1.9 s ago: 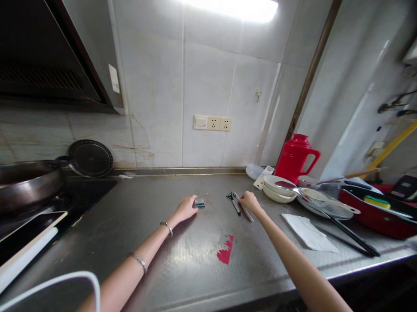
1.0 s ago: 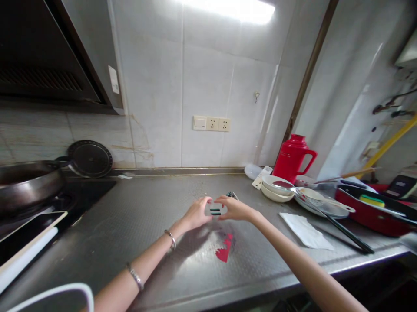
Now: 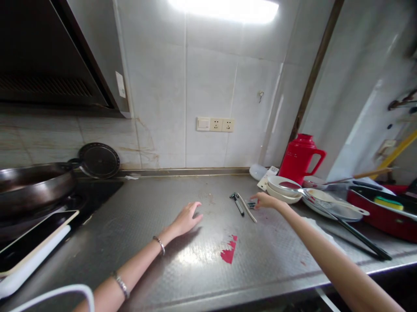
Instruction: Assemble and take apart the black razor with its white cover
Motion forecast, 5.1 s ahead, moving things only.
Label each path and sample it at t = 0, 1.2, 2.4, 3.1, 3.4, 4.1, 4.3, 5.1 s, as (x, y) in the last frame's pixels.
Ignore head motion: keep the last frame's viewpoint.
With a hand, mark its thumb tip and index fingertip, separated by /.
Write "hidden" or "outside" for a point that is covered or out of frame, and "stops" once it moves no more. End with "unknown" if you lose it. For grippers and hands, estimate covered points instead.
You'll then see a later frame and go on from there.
black and silver razor handle: (238, 205) (238, 205) (238, 205) (238, 205) (238, 205) (238, 206) (238, 205) (201, 200)
small black razor head piece: (232, 197) (232, 197) (232, 197) (232, 197) (232, 197) (232, 198) (232, 197) (198, 191)
left hand: (201, 216)/(202, 207) (161, 212)/(161, 205) (162, 213)/(163, 209) (162, 212)/(164, 208) (162, 213)/(163, 208) (162, 212)/(163, 208) (168, 209)/(171, 206) (207, 196)/(204, 207)

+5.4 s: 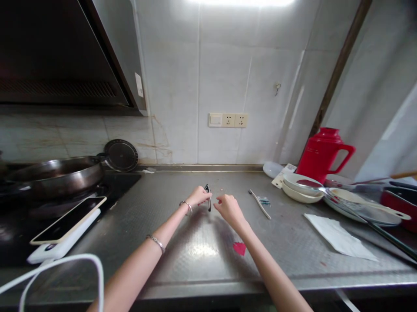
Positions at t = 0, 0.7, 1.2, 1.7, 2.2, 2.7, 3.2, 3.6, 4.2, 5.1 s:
razor cartridge in translucent white cover: (265, 201) (265, 201) (265, 201) (265, 201) (265, 201) (265, 201) (264, 199) (264, 199) (217, 199) (213, 200)
black and silver razor handle: (209, 199) (197, 202) (196, 201) (197, 200) (198, 198) (198, 200) (198, 203) stops
white toothbrush: (261, 205) (261, 205) (259, 203) (244, 201) (206, 203) stops
small black razor head piece: (206, 187) (197, 191) stops
left hand: (211, 195)/(206, 202) (199, 199)/(195, 203) (199, 203)/(194, 208) (198, 203)/(195, 208) (199, 203)/(196, 207) (200, 202)/(197, 207) (194, 199)/(192, 206) (194, 199)/(191, 206) (191, 198)/(190, 204) (185, 196)/(185, 199)
right hand: (218, 204)/(217, 204) (251, 204)/(248, 203) (259, 205)/(263, 208) (243, 202)/(246, 208) (203, 204)/(208, 207) (213, 203)/(215, 206) (268, 204)/(261, 192) (267, 204)/(261, 195) (218, 203)/(214, 192) (220, 197)/(217, 191)

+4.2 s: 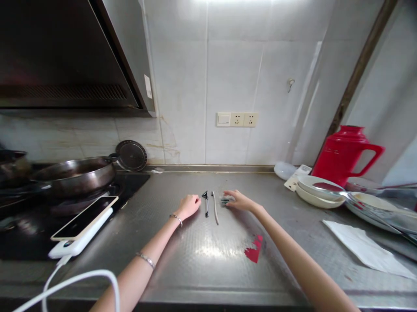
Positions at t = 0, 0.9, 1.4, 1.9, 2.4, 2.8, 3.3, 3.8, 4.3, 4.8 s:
black and silver razor handle: (207, 205) (207, 205) (207, 205) (207, 205) (207, 205) (206, 204) (203, 198) (191, 195) stops
small black razor head piece: (204, 195) (204, 195) (204, 195) (204, 195) (204, 195) (202, 190) (200, 184) (197, 189) (197, 192) (196, 193)
left hand: (200, 199)/(198, 205) (193, 197)/(193, 200) (190, 199)/(188, 193) (190, 198)/(188, 193) (189, 195)/(189, 194) (209, 199)/(204, 200) (204, 190)/(204, 196) (194, 188)/(196, 194) (197, 191)/(195, 196) (195, 192)/(193, 196)
right hand: (227, 205)/(222, 194) (229, 199)/(226, 192) (245, 199)/(243, 197) stops

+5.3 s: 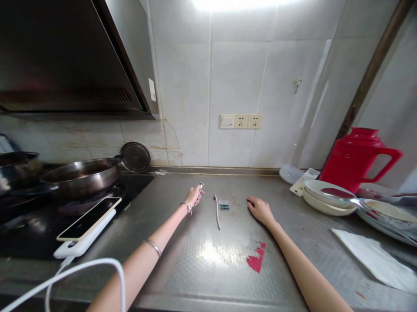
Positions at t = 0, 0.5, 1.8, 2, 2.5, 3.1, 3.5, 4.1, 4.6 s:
black and silver razor handle: (199, 192) (205, 192) (204, 194) (207, 195) (209, 198) (211, 199) (214, 198) stops
white toothbrush: (217, 211) (217, 211) (232, 190) (232, 192) (233, 192) (231, 195) (235, 192) (234, 195) (237, 193)
left hand: (200, 186)/(203, 194) (205, 192)/(208, 195) (212, 196)/(209, 195) (213, 198)/(211, 197) (216, 201)/(214, 200) (217, 203)/(215, 201) stops
right hand: (250, 203)/(246, 200) (249, 199)/(248, 195) (238, 194)/(234, 192) (237, 195)/(233, 194) (238, 194)/(236, 194) stops

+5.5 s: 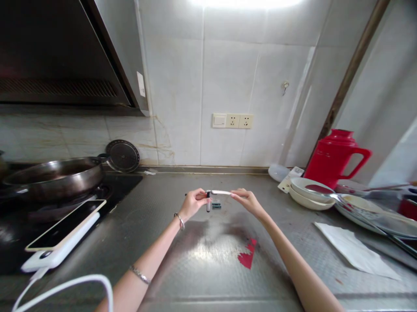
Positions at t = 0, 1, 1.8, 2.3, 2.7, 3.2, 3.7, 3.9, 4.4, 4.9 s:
black and silver razor handle: (208, 201) (209, 201) (210, 203) (209, 204) (202, 193) (200, 192) (201, 191) (205, 193) stops
white toothbrush: (228, 193) (228, 193) (226, 192) (231, 189) (229, 182) (223, 196) (220, 203) (217, 202) stops
left hand: (212, 200)/(208, 199) (214, 203)/(209, 200) (215, 205)/(211, 202) (214, 203)/(210, 201) (205, 193)/(203, 193) (201, 192)/(205, 196) (203, 193)/(206, 194) (206, 196)/(209, 195) stops
right hand: (232, 195)/(228, 196) (231, 196)/(227, 196) (232, 194)/(228, 194) (235, 191)/(231, 191) (233, 189)/(227, 187) (223, 201)/(221, 195) (219, 210)/(219, 201) (218, 211)/(218, 201) (215, 215)/(217, 204) (216, 216)/(219, 205)

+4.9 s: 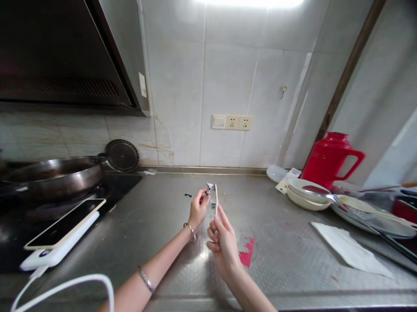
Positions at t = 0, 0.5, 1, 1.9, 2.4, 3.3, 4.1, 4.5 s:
white toothbrush: (216, 204) (215, 202) (215, 202) (224, 185) (222, 189) (222, 191) (224, 188) (227, 189)
left hand: (209, 196)/(210, 193) (209, 196)/(209, 193) (211, 197)/(210, 195) (205, 191)/(206, 196) (208, 194)/(208, 200) (208, 194)/(210, 202) (207, 197)/(208, 198) (207, 196)/(208, 199)
right hand: (216, 214)/(219, 204) (214, 214)/(217, 204) (214, 214)/(216, 204) (228, 184)/(232, 195) (226, 188)/(229, 199) (226, 188)/(228, 201) (231, 185)/(238, 196) (232, 185)/(238, 196)

